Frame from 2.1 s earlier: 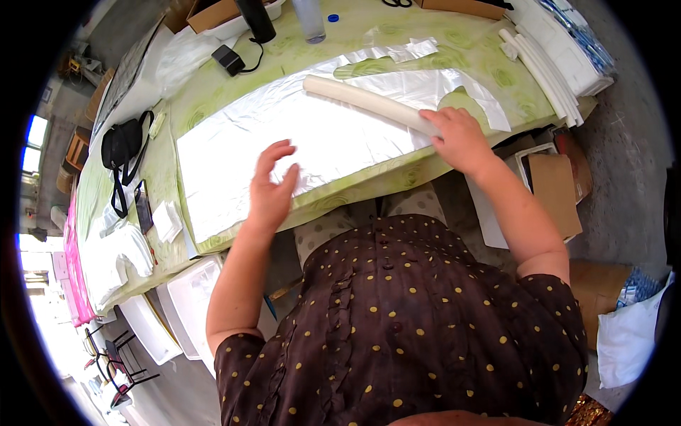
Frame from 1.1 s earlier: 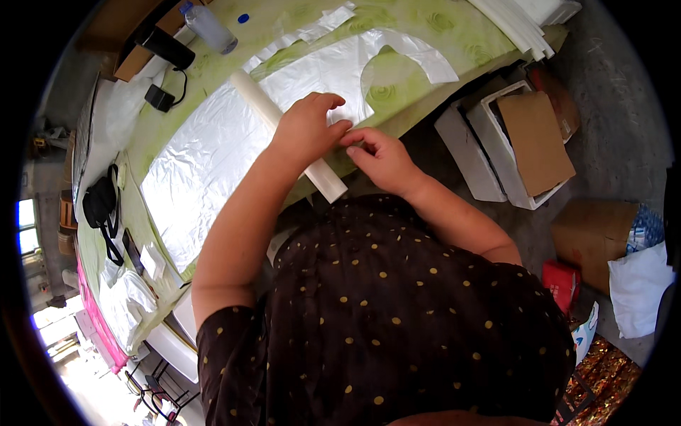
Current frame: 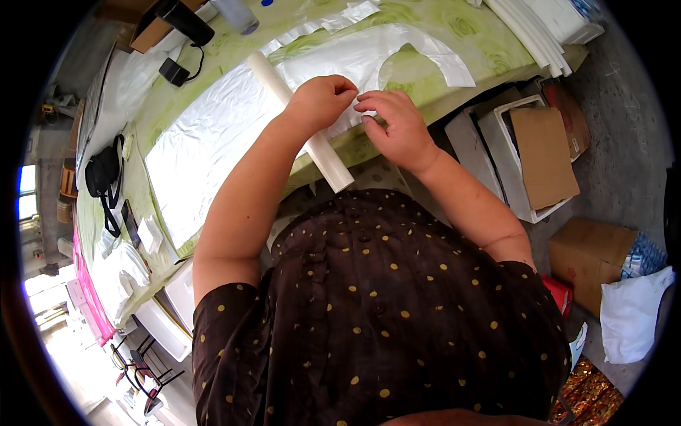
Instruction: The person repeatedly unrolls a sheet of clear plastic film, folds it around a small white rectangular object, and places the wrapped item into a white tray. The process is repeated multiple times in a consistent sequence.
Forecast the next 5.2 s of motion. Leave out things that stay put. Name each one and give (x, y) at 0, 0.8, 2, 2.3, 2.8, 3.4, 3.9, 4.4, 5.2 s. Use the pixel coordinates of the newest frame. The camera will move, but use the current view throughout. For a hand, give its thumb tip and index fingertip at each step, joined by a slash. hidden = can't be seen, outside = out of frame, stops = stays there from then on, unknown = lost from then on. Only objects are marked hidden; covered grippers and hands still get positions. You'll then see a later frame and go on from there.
cream-colored rolling tube: (301, 120) (301, 120) (301, 120) (301, 120) (301, 120) (296, 123) (310, 116) (298, 121) (272, 143)
thin translucent white plastic bag: (266, 119) (273, 108) (275, 115) (279, 114) (271, 121) (264, 114) (268, 112) (261, 116) (242, 150)
left hand: (353, 96)/(349, 93) (342, 91)/(331, 85) (325, 51)/(307, 43) (190, 116)/(182, 108) (199, 146)/(186, 135) (277, 151)/(268, 130) (285, 142)/(262, 104) (254, 123)/(254, 98) (269, 157)/(263, 132)
right hand: (368, 119)/(361, 109) (377, 50)/(386, 18) (370, 60)/(364, 31) (398, 46)/(412, 26) (405, 41)/(407, 26) (299, 183)/(284, 174) (323, 183)/(305, 169) (295, 190)/(287, 173) (270, 116)/(256, 96)

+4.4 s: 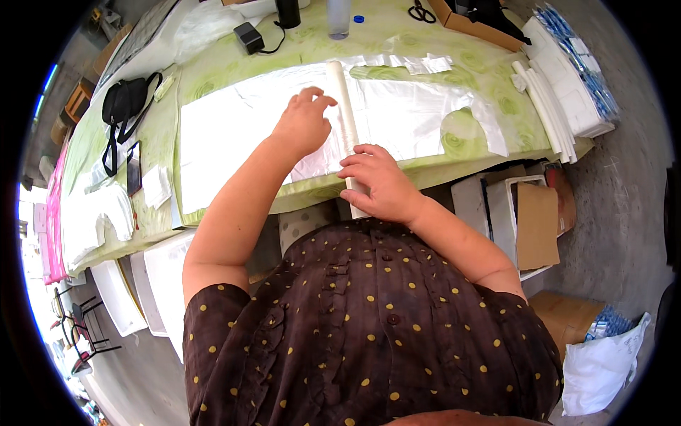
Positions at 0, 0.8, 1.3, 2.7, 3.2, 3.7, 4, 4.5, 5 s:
cream-colored rolling tube: (348, 136) (310, 147) (304, 154) (289, 145) (268, 150) (237, 149) (213, 149) (182, 159) (270, 145)
thin translucent white plastic bag: (303, 119) (270, 138) (264, 135) (246, 142) (231, 145) (217, 148) (203, 145) (181, 155) (265, 135)
left hand: (322, 119)/(330, 98) (325, 156)/(326, 131) (314, 161)/(321, 136) (295, 177)/(294, 167) (266, 194)/(256, 168) (247, 193)/(231, 170) (240, 169)/(219, 146) (191, 160)/(170, 142) (255, 125)/(248, 106)
right hand: (347, 195)/(345, 176) (331, 121)/(324, 98) (458, 69)/(479, 68) (305, 224)/(294, 215) (329, 219)/(322, 214) (333, 216)/(327, 210) (329, 220)/(323, 215) (337, 214)/(331, 210) (307, 222)/(302, 168)

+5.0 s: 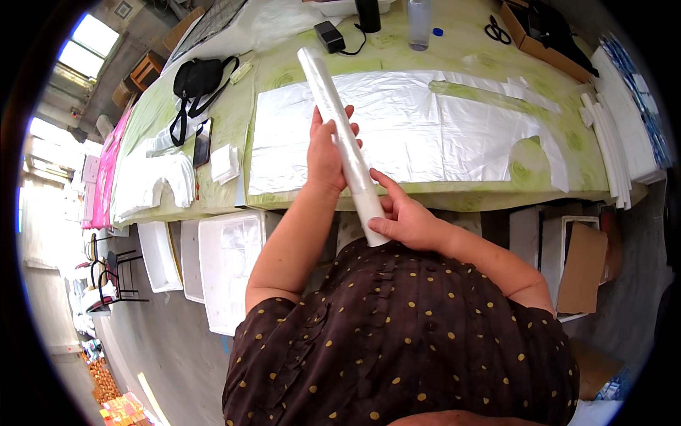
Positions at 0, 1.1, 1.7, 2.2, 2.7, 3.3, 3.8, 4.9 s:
cream-colored rolling tube: (345, 144) (425, 162) (479, 236) (499, 241) (441, 164) (465, 117) stops
thin translucent white plastic bag: (342, 134) (416, 153) (405, 138) (423, 161) (418, 203) (412, 207) (402, 149) (408, 142)
left hand: (334, 123)/(327, 103) (367, 92)/(362, 98) (373, 96)/(366, 97) (412, 169)/(420, 127) (403, 209)/(427, 201) (395, 204)/(418, 197) (395, 162)/(365, 129) (402, 111)/(388, 91)
right hand: (370, 225)/(373, 171) (452, 237)/(452, 187) (503, 313)/(510, 268) (513, 313)/(520, 281) (496, 194)/(493, 166) (453, 188)/(449, 159) (415, 159)/(418, 159) (418, 158)/(423, 158)

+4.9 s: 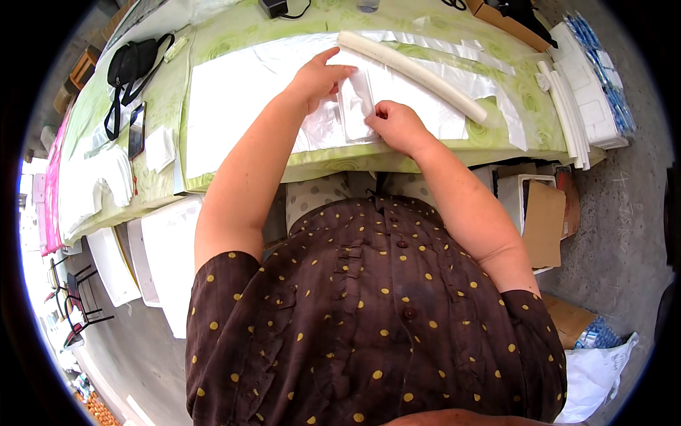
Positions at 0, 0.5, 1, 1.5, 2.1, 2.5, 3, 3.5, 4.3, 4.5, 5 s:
thin translucent white plastic bag: (356, 104) (364, 119) (368, 147) (368, 142) (368, 138) (365, 127) (371, 119) (348, 172) (356, 188) (362, 181) (336, 153)
left hand: (350, 72)/(334, 53) (368, 138)/(367, 96) (357, 169)/(378, 131) (354, 151)/(375, 125) (346, 138)/(355, 126) (348, 125)/(343, 122) (365, 135)/(370, 105) (344, 160)/(354, 160) (342, 166)/(350, 165) (338, 162)/(342, 160) (322, 155)/(318, 140)
right hand: (368, 120)/(372, 120) (368, 117)/(372, 117) (378, 151)/(383, 136) (384, 164)/(376, 147) (385, 144)/(383, 132) (383, 123)/(388, 127) (382, 123)/(383, 103) (374, 169)/(361, 142) (363, 168)/(363, 153) (370, 158)/(371, 146) (366, 169)/(366, 140)

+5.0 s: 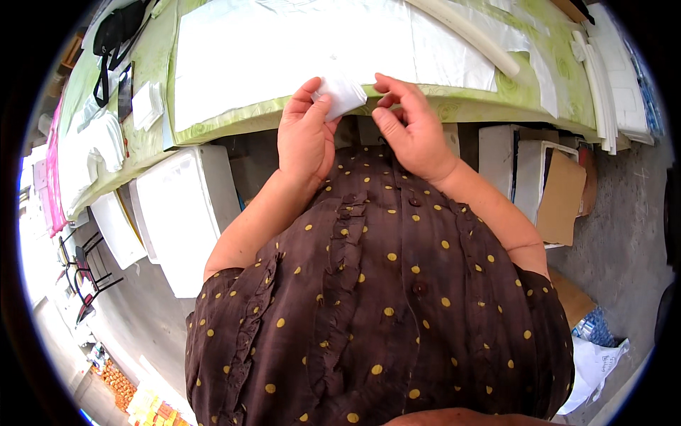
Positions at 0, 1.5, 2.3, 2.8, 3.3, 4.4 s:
thin translucent white plastic bag: (340, 94) (356, 94) (355, 94) (364, 103) (354, 116) (376, 119)
left hand: (324, 97)/(320, 80) (346, 107)/(329, 99) (348, 107)/(341, 99) (339, 112)/(342, 90) (321, 98)/(328, 72) (360, 128)/(371, 100)
right hand: (375, 113)/(376, 80) (374, 107)/(380, 99) (371, 114)/(379, 83) (379, 114)/(379, 82) (383, 132)/(376, 128) (385, 114)/(387, 99)

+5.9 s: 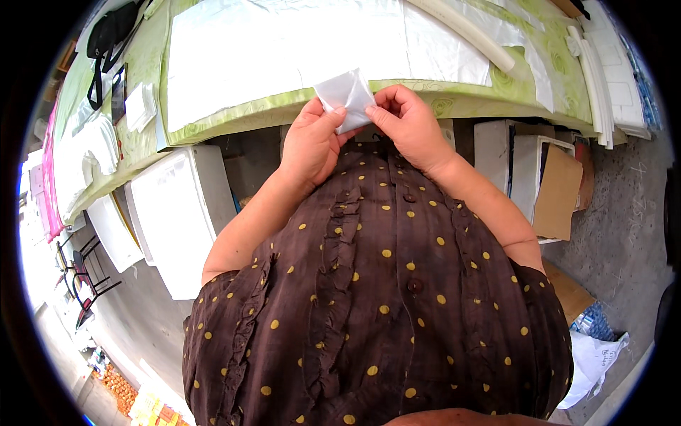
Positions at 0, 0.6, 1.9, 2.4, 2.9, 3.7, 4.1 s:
cream-colored rolling tube: (451, 18) (451, 18) (451, 18) (427, 5) (398, 53) stops
thin translucent white plastic bag: (347, 100) (345, 110) (142, 92) (142, 98) stops
left hand: (340, 106)/(343, 89) (341, 114)/(346, 100) (152, 89)/(130, 81) (290, 50)/(276, 8) (405, 74)/(409, 49) (446, 43)/(437, 42) (491, 56)/(487, 66)
right hand: (369, 109)/(372, 102) (374, 98)/(378, 77) (385, 108)/(383, 100) (477, 62)/(476, 37) (439, 103)/(447, 76) (474, 106)/(475, 92) (489, 36)/(511, 19)

